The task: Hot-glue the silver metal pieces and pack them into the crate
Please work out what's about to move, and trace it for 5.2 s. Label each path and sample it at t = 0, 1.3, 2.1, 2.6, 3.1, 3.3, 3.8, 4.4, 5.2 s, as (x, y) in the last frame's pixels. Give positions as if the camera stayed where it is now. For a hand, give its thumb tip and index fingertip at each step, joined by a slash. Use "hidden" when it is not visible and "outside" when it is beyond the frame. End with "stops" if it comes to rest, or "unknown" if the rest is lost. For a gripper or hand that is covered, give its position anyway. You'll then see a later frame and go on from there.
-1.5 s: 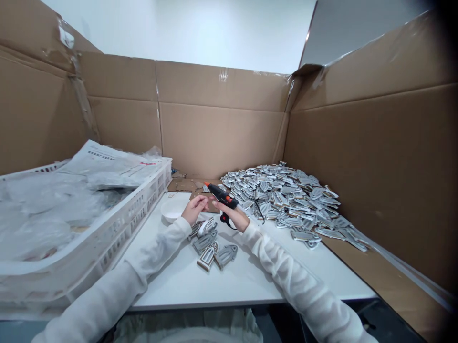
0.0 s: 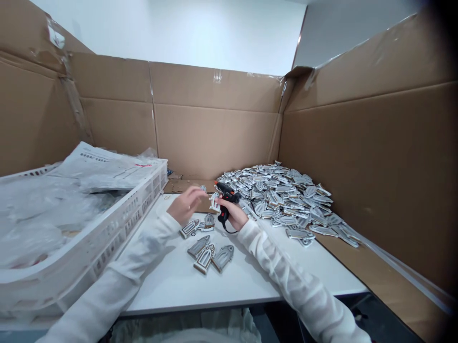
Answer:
black and orange hot glue gun: (228, 195) (223, 199) (221, 198) (220, 199) (223, 197) (222, 198) stops
silver arched metal piece: (215, 201) (211, 206) (209, 206) (208, 205) (202, 199) (196, 199) stops
left hand: (197, 200)/(204, 196) (176, 217)/(177, 216) (208, 206)/(204, 210) (207, 209)/(200, 206) (207, 204)/(202, 205) (201, 201)/(195, 203) stops
right hand: (215, 200)/(219, 199) (212, 204)/(214, 205) (212, 205)/(213, 203) (211, 206)/(212, 203) (215, 200)/(217, 199) (215, 197)/(216, 203) (214, 198)/(215, 212) stops

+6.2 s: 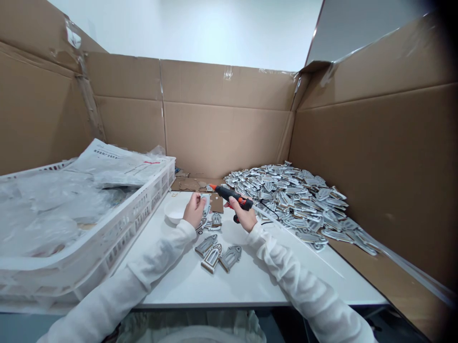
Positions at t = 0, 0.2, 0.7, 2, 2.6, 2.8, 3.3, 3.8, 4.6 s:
black and orange hot glue gun: (233, 198) (229, 202) (227, 202) (229, 200) (228, 196) (233, 193) (264, 191) (259, 194) (239, 192)
silver arched metal piece: (204, 202) (204, 204) (205, 205) (203, 203) (216, 211) (220, 208) hidden hidden hidden
silver arched metal piece: (216, 220) (216, 220) (216, 220) (216, 220) (216, 220) (216, 220) (216, 220) (216, 222) (224, 203)
right hand: (229, 197)/(227, 202) (224, 202)/(224, 209) (222, 203)/(226, 212) (224, 200)/(227, 207) (221, 204)/(222, 202) (225, 200)/(228, 198) (256, 193)/(258, 192) (250, 195)/(253, 196) (228, 195)/(231, 198)

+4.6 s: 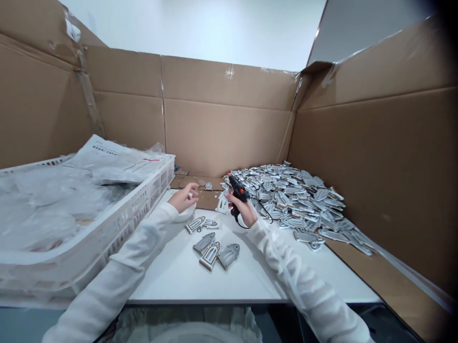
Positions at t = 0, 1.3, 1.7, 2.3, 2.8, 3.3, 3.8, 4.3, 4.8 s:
black and orange hot glue gun: (238, 191) (229, 195) (231, 195) (230, 194) (230, 195) (232, 195) (227, 197) stops
silver arched metal piece: (223, 202) (215, 206) (215, 205) (215, 206) (214, 207) (216, 204) (201, 197) stops
left hand: (196, 202)/(199, 190) (215, 207)/(207, 201) (215, 207)/(205, 202) (216, 207)/(207, 202) (215, 208)/(208, 203) (216, 207)/(213, 208) (208, 200)/(202, 201) stops
right hand: (227, 194)/(230, 197) (218, 201)/(224, 201) (218, 200)/(223, 200) (218, 200)/(223, 201) (218, 200)/(222, 202) (219, 198)/(222, 199) (223, 193)/(220, 207) (221, 196)/(221, 213) (222, 196)/(224, 214)

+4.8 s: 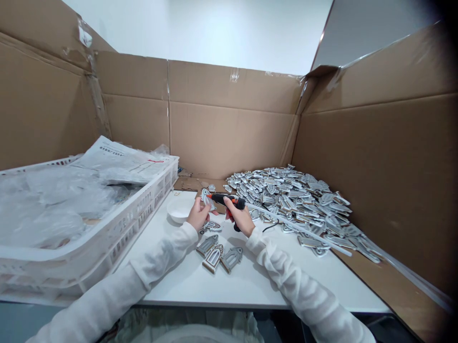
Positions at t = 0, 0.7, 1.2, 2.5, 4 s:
black and orange hot glue gun: (230, 201) (230, 201) (239, 197) (226, 204) (229, 202)
right hand: (226, 198)/(228, 216) (226, 197)/(229, 217) (236, 193)/(234, 207) (225, 202)/(227, 219) (225, 200)/(228, 213)

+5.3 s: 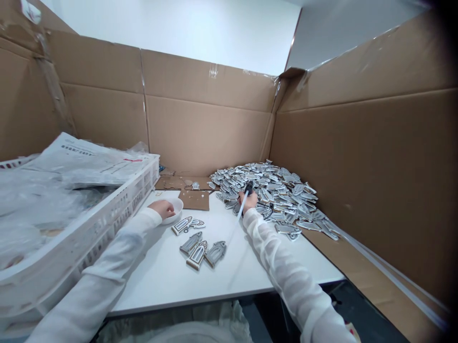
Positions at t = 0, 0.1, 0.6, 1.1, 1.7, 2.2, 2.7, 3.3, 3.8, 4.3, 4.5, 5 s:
black and orange hot glue gun: (248, 190) (250, 189) (249, 190) (221, 192) (208, 198) (221, 191) (210, 197) (209, 197) (206, 203) stops
silver arched metal piece: hidden hidden hidden (212, 201) (198, 203) (208, 195) (197, 199) (195, 200) (186, 198) stops
left hand: (173, 214)/(172, 215) (172, 216)/(172, 213) (171, 217)/(168, 216) (174, 204)/(172, 207) (194, 200)/(194, 205) (198, 205)/(198, 199) (198, 202)/(196, 197) (202, 207)/(196, 198) (193, 200)/(185, 197) stops
right hand: (239, 191)/(241, 192) (240, 192)/(242, 192) (242, 192)/(244, 192) (213, 194)/(214, 197) (200, 204)/(202, 207) (212, 194)/(210, 196) (203, 201)/(204, 202) (203, 204)/(206, 203) (201, 203)/(201, 210) stops

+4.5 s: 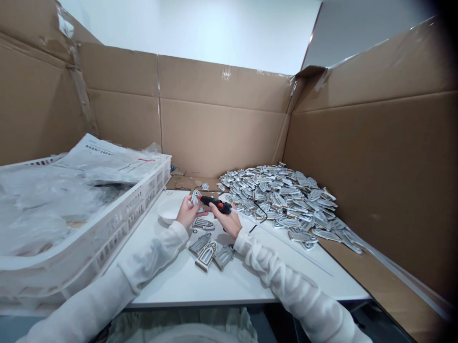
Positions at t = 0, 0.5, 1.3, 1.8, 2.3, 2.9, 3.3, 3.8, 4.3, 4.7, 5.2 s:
black and orange hot glue gun: (217, 204) (217, 204) (217, 204) (237, 192) (230, 194) (220, 201) (217, 205) stops
right hand: (212, 204)/(210, 209) (211, 204)/(212, 212) (211, 204)/(212, 211) (233, 189)/(230, 199) (226, 191)/(221, 203) (216, 201)/(216, 213) (212, 204)/(215, 216) (213, 204)/(215, 215) (214, 204)/(217, 216) stops

